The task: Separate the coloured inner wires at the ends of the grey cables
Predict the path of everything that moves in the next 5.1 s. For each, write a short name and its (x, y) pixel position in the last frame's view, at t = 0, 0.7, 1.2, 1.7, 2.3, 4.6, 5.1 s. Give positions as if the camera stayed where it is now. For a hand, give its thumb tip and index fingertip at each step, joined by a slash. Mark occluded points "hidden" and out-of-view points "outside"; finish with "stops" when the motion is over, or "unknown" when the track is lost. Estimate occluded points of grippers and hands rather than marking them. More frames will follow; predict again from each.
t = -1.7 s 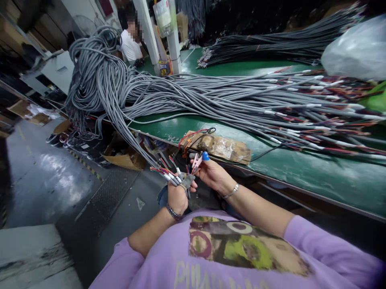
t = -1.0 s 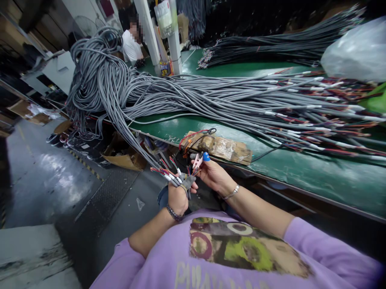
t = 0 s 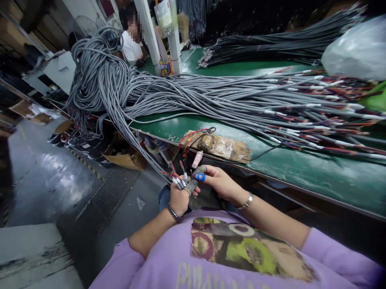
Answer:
left hand: (197, 180)/(195, 184) (192, 176)/(194, 182) (194, 170)/(195, 176) (196, 172)/(197, 178) (201, 182)/(200, 187) (198, 173)/(198, 179) (196, 175)/(197, 182)
right hand: (198, 176)/(197, 178) (200, 169)/(202, 175) (204, 153)/(195, 165) (205, 153)/(195, 166) (194, 176)/(198, 180) unknown

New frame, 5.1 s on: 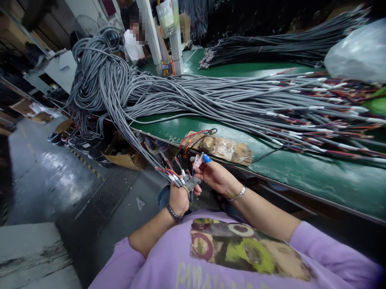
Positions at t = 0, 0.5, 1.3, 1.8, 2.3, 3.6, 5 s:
right hand: (203, 155)/(197, 162) (202, 155)/(199, 160) (202, 155)/(197, 161) (204, 154)/(194, 161) (205, 153)/(195, 160) (203, 153)/(195, 160) (199, 181)/(203, 184)

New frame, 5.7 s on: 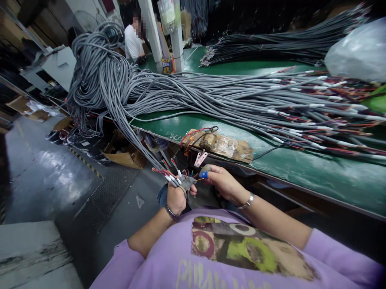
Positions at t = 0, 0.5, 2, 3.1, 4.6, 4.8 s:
left hand: (192, 178)/(193, 185) (196, 180)/(195, 187) (196, 171)/(197, 175) (195, 171)/(195, 178) (199, 171)/(199, 176) (199, 172)/(198, 178)
right hand: (202, 174)/(206, 176) (194, 178)/(200, 179) (205, 150)/(199, 157) (205, 151)/(200, 158) unknown

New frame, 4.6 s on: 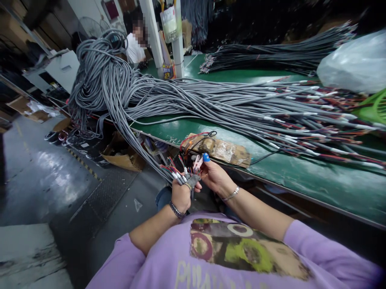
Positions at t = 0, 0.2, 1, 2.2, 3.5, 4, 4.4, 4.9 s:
bunch of grey cables with coloured wire ends: (173, 179) (173, 180) (176, 188) (169, 182) (171, 176) (170, 179) stops
left hand: (198, 175)/(198, 180) (197, 176)/(196, 182) (203, 187)/(200, 192) (193, 179)/(193, 186) (193, 173)/(196, 180) (193, 176)/(195, 182) stops

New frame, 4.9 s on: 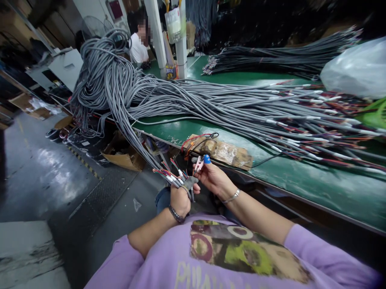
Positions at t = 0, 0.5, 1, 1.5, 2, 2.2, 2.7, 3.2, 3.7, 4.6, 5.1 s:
bunch of grey cables with coloured wire ends: (172, 180) (171, 181) (170, 180) (171, 180) (169, 181) (169, 180) (172, 177) (172, 178) (168, 181) (174, 199) (168, 193)
single grey cable: hidden hidden hidden hidden hidden hidden hidden hidden hidden (199, 193) (211, 189)
left hand: (193, 176)/(194, 183) (191, 176)/(192, 181) (191, 176)/(194, 182) (192, 178)/(195, 185) (190, 177)/(190, 183) (190, 177)/(192, 182) (193, 173)/(194, 180) (193, 174)/(194, 181) (188, 177)/(191, 182) (209, 199)/(205, 204) (197, 191)/(204, 185)
right hand: (204, 155)/(199, 162) (209, 156)/(198, 167) (203, 163)/(197, 168) (196, 179)/(193, 179) (201, 183)/(200, 183) (208, 165)/(205, 171) (203, 160)/(200, 165) (206, 160)/(200, 165) (210, 167)/(204, 168) (203, 188)/(203, 186) (224, 182)/(224, 180)

